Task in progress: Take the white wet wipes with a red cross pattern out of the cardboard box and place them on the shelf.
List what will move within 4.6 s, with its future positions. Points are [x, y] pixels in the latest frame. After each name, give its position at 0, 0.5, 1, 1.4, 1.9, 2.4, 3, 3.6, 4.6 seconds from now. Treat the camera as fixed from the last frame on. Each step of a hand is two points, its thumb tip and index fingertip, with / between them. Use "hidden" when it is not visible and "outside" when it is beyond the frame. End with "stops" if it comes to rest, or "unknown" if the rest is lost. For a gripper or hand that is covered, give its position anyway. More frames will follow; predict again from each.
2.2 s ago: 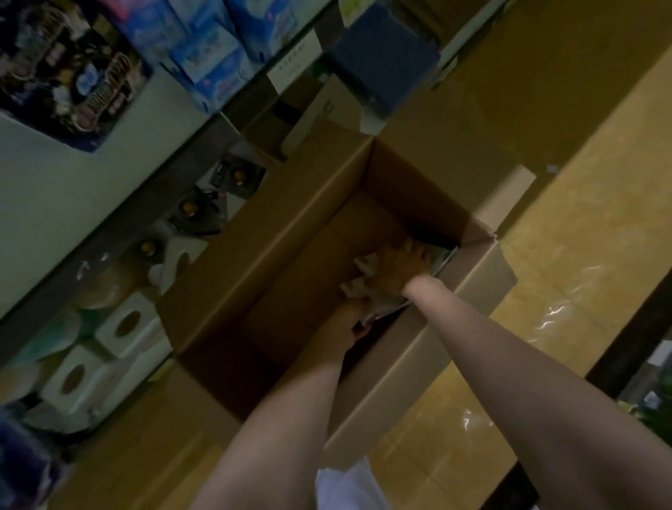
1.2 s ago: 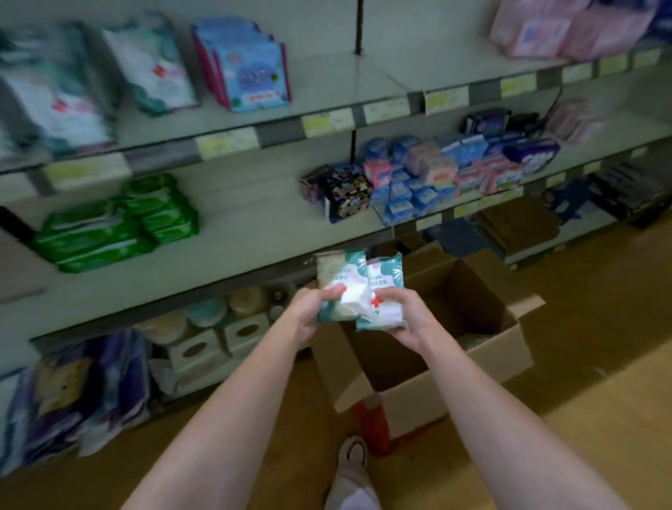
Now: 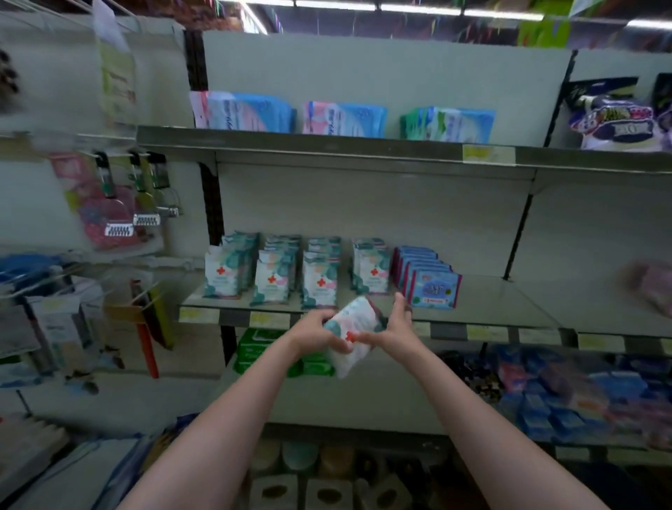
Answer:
white wet wipes pack with red cross: [351, 334] [356, 299] [359, 274] hidden hidden hidden hidden hidden hidden
white wet wipes pack with red cross: [353, 333] [368, 280] [383, 281] [374, 284] stops
white wet wipes pack with red cross: outside outside outside outside outside outside outside outside [427, 478]
left hand: [352, 350]/[350, 333] [362, 249]/[364, 254] [356, 268]/[358, 269] [364, 243]/[359, 246] [434, 259]/[436, 253] [596, 410]/[595, 414] outside outside [416, 482]/[410, 467]
right hand: [351, 337]/[393, 291] [368, 277]/[369, 268] [387, 275]/[389, 274] [374, 272]/[388, 274] [446, 276]/[443, 271] [603, 443]/[590, 439] outside outside [439, 505]/[437, 483]

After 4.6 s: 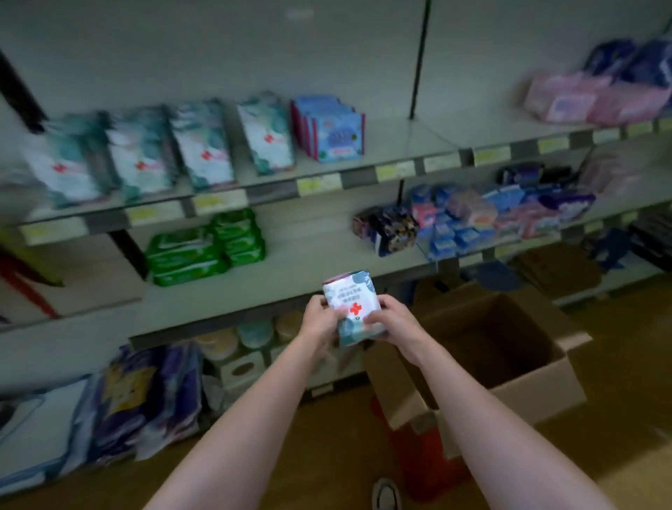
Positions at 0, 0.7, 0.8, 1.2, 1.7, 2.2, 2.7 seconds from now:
white wet wipes pack with red cross: [354, 307] [186, 206] [184, 190] [166, 120] [161, 160] [148, 171] [133, 165]
left hand: [345, 313]/[339, 304] [172, 209]/[160, 199] [174, 203]/[157, 186] [178, 151]/[158, 141] [157, 175]/[150, 184] [137, 185]/[130, 182] [106, 154]/[97, 140]
right hand: [365, 321]/[362, 307] [200, 203]/[214, 184] [189, 178]/[212, 152] [189, 90]/[209, 95] [174, 169]/[181, 171] [160, 181]/[167, 176] [130, 155]/[134, 108]

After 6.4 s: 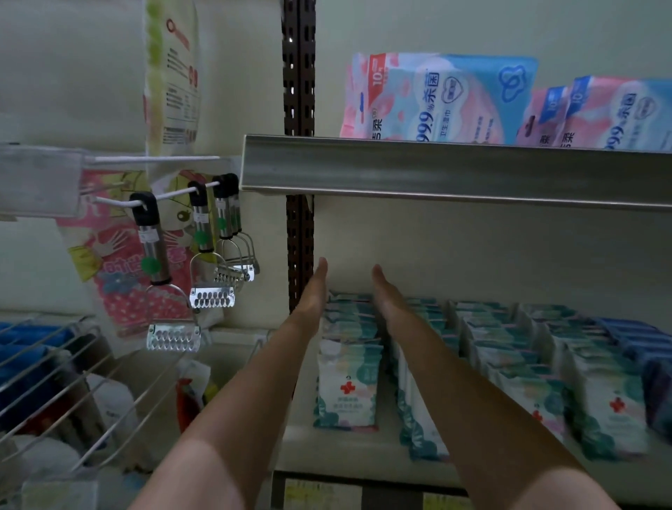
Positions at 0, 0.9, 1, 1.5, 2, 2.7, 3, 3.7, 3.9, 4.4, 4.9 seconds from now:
white wet wipes pack with red cross: [428, 419] [428, 419] [428, 419] [428, 419] [428, 419] [428, 419] [428, 419] [423, 389] [421, 387] [423, 389] [434, 393]
left hand: [327, 259]/[332, 275] [403, 267]/[396, 286] [401, 270]/[395, 288] [404, 276]/[404, 301] [411, 274]/[409, 292] [406, 298]/[426, 326] [402, 319]/[435, 339] [426, 429]/[399, 373] [424, 420]/[399, 371] [418, 419]/[407, 377] [432, 371]/[417, 324]
right hand: [377, 264]/[374, 282] [455, 265]/[446, 293] [449, 270]/[441, 293] [432, 279]/[429, 296] [452, 279]/[447, 299] [448, 298]/[435, 319] [454, 331]/[435, 351] [414, 430]/[442, 384] [420, 411]/[441, 385] [420, 408]/[436, 377] [427, 389]/[468, 337]

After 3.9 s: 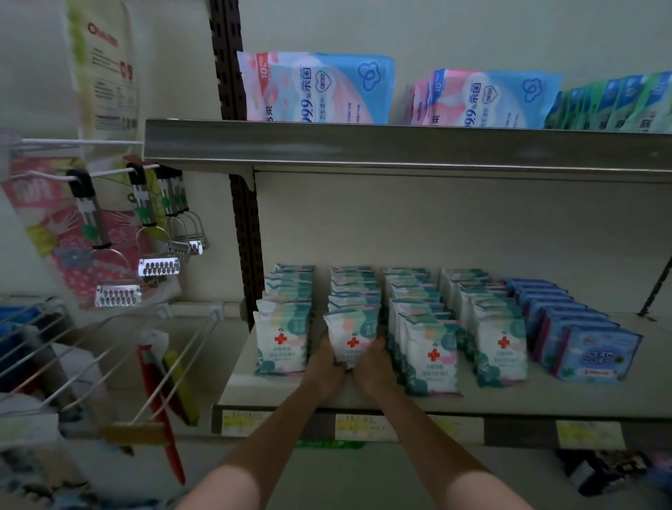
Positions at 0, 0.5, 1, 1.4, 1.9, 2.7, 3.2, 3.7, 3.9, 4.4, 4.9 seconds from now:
left hand: [348, 363]/[332, 327] [343, 362]/[338, 331] [348, 319]/[341, 283] [388, 325]/[385, 281] [415, 285]/[389, 286] [390, 248]/[383, 270] [387, 237]/[383, 261] [420, 264]/[413, 267] [421, 302]/[436, 297] [430, 400]/[394, 331] [425, 372]/[389, 336]
right hand: [349, 359]/[370, 338] [348, 356]/[365, 331] [348, 336]/[383, 292] [401, 328]/[436, 284] [425, 313]/[445, 293] [431, 261]/[420, 282] [431, 246]/[425, 266] [436, 267]/[426, 269] [430, 293]/[421, 285] [425, 398]/[433, 347] [419, 369]/[438, 344]

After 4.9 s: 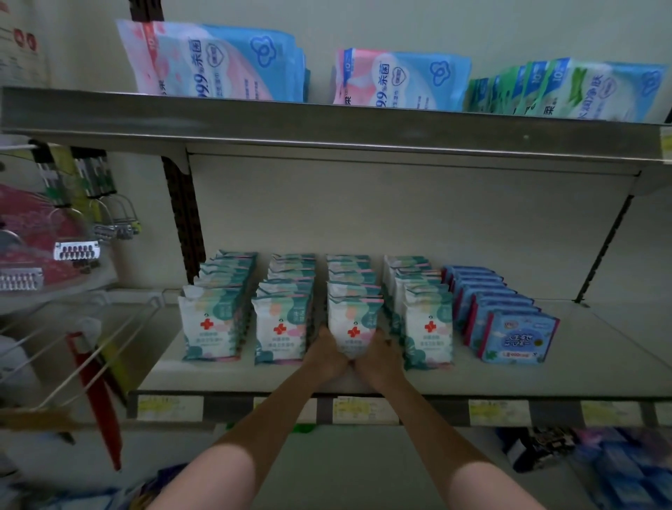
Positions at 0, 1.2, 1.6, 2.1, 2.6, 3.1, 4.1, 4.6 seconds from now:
white wet wipes pack with red cross: [429, 332] [427, 329] [422, 333] [421, 336] [421, 336] [423, 332] [405, 323] [417, 324]
left hand: [355, 356]/[326, 322] [441, 324]/[393, 292] [398, 270]/[412, 292] [375, 229]/[400, 264] [396, 226]/[398, 244] [432, 336]/[415, 302] [399, 354]/[384, 329] [423, 345]/[405, 312]
right hand: [351, 353]/[373, 330] [416, 353]/[449, 304] [437, 291]/[431, 290] [450, 237]/[423, 270] [448, 240]/[440, 253] [453, 316]/[463, 302] [435, 352]/[431, 332] [444, 351]/[448, 314]

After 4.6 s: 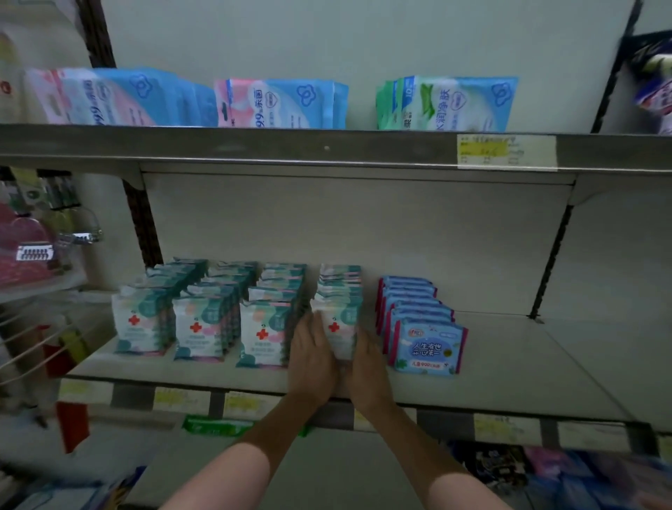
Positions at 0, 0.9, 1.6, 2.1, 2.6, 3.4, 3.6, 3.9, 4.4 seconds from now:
left hand: [328, 348]/[316, 316] [381, 294]/[421, 307] unknown
right hand: [348, 356]/[359, 320] [473, 303]/[432, 311] unknown

